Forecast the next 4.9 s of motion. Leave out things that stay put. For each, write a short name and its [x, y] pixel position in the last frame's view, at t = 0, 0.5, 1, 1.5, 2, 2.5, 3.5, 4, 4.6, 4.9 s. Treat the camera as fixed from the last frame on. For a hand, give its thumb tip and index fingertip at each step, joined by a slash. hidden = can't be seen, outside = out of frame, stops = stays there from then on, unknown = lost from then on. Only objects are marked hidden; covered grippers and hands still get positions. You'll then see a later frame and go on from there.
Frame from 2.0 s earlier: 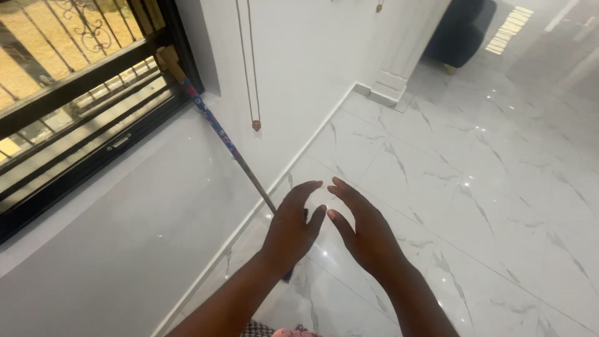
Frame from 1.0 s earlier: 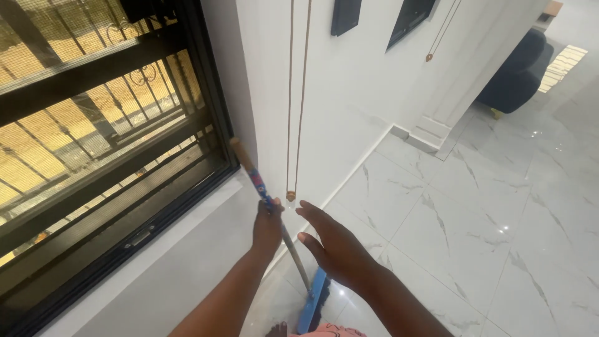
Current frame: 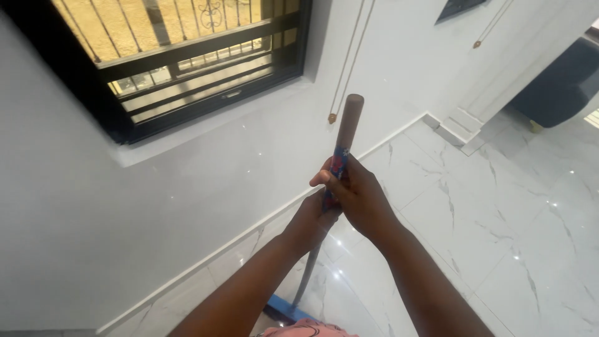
blue broom with wooden handle: [322, 225] outside outside outside outside outside outside outside outside outside
left hand: [340, 206]/[343, 208] [132, 307]/[151, 302] outside outside outside outside outside outside outside outside
right hand: [320, 169]/[323, 176] outside outside outside outside outside outside outside outside outside

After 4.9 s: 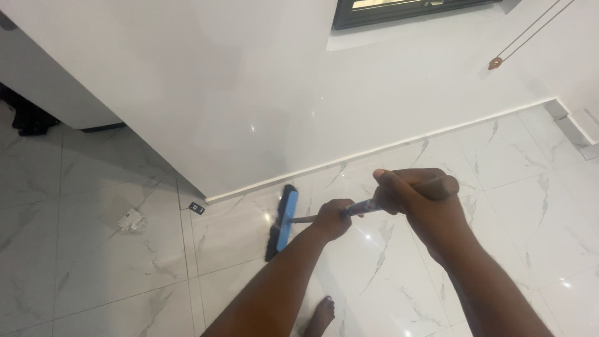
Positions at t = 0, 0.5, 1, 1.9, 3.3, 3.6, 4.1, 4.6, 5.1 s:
blue broom with wooden handle: [341, 213] [359, 214] [350, 231] [404, 215] outside outside outside outside outside
left hand: [347, 214]/[358, 215] [361, 213]/[364, 213] [347, 239]/[361, 244] [401, 247]/[399, 237] outside outside outside outside outside
right hand: [378, 174]/[393, 210] [432, 161]/[459, 191] [397, 185]/[431, 215] [476, 156]/[507, 189] outside outside outside outside outside

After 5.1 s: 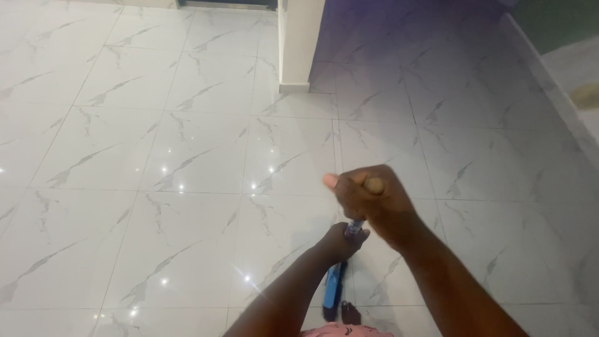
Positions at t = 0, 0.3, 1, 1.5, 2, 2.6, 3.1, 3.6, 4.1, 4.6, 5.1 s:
blue broom with wooden handle: [349, 232] [321, 230] [291, 196] [381, 159] [333, 140] [358, 107] [405, 97] [357, 98] [342, 63] [375, 50] [324, 40]
left hand: [366, 231]/[358, 242] [336, 228]/[332, 231] [300, 189]/[299, 197] [383, 175]/[379, 179] [332, 154]/[331, 152] [348, 124]/[346, 129] [402, 117]/[393, 129] [345, 119]/[346, 121] [338, 79]/[335, 89] [379, 74]/[376, 83] [325, 64]/[324, 68]
right hand: [337, 185]/[364, 209] [322, 189]/[348, 215] [333, 147]/[360, 167] [398, 98]/[425, 117] [372, 90]/[389, 106] [411, 31]/[429, 52] [432, 18]/[448, 39] [395, 35]/[410, 55] outside/[405, 10] outside outside

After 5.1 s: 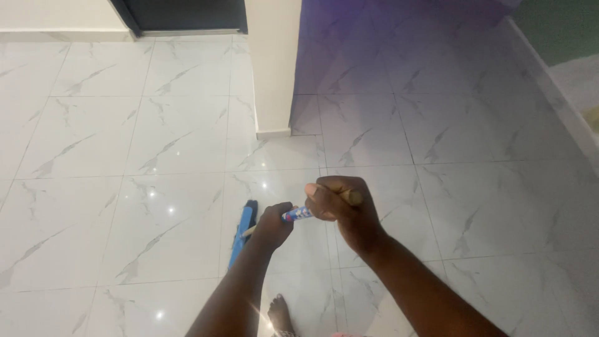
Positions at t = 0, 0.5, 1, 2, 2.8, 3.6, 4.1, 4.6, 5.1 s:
blue broom with wooden handle: [283, 218] [290, 201] [317, 200] [258, 171] [326, 133] [303, 109] [360, 89] [300, 97] [268, 85]
left hand: [293, 211]/[292, 214] [305, 193]/[304, 199] [334, 203]/[335, 204] [274, 176]/[275, 175] [334, 152]/[337, 149] [303, 125]/[303, 125] [365, 109]/[362, 115] [298, 118]/[300, 117] [274, 102]/[272, 107]
right hand: [312, 190]/[337, 209] [335, 148]/[360, 176] [308, 160]/[325, 182] [292, 105]/[313, 132] [353, 70]/[372, 90] [330, 40]/[354, 55] [375, 7]/[396, 26] [323, 36]/[339, 52] [299, 21]/[318, 33]

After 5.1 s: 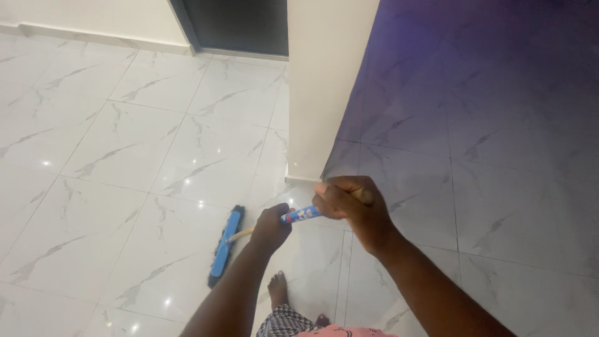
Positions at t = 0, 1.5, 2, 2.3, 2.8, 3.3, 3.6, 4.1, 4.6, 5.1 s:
blue broom with wooden handle: [280, 220] [277, 157] [343, 123] [372, 122] [326, 119] [242, 134] [194, 151] [206, 115] [234, 93] [215, 83]
left hand: [292, 212]/[289, 216] [290, 170]/[291, 170] [353, 144]/[355, 142] [386, 142]/[380, 148] [339, 139]/[338, 143] [261, 150]/[265, 149] [217, 163]/[221, 162] [244, 127]/[246, 128] [263, 109]/[261, 120] [232, 109]/[235, 110]
right hand: [324, 190]/[349, 211] [303, 104]/[319, 129] [376, 29]/[396, 58] [387, 40]/[398, 63] [333, 40]/[355, 65] [239, 69]/[263, 93] [195, 97]/[215, 113] [166, 23]/[193, 47] [206, 17]/[229, 32] [203, 11]/[226, 23]

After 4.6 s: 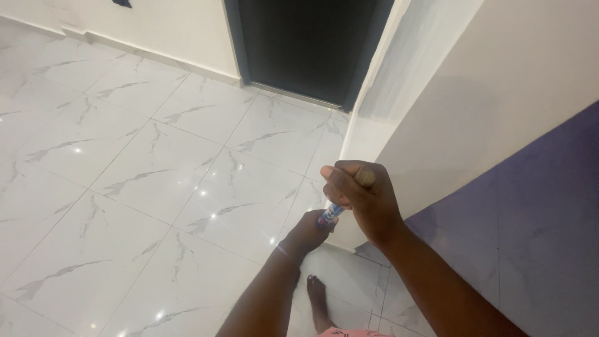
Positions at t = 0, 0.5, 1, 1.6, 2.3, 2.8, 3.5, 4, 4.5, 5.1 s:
blue broom with wooden handle: [320, 222] [294, 195] [312, 162] [323, 134] [266, 107] [259, 94] [282, 98] [250, 89] [249, 65] [300, 57]
left hand: [336, 220]/[330, 229] [296, 203]/[299, 203] [316, 173]/[315, 177] [336, 150]/[332, 156] [278, 131]/[283, 131] [275, 117]/[278, 116] [299, 125]/[306, 130] [266, 115]/[269, 116] [262, 94]/[265, 95] [319, 75]/[322, 84]
right hand: [327, 171]/[353, 197] [316, 147]/[341, 165] [324, 97]/[349, 121] [317, 61]/[329, 82] [262, 46]/[276, 65] [268, 23]/[283, 44] [262, 29]/[274, 47] [254, 24]/[266, 48] outside/[273, 14] outside/[294, 19]

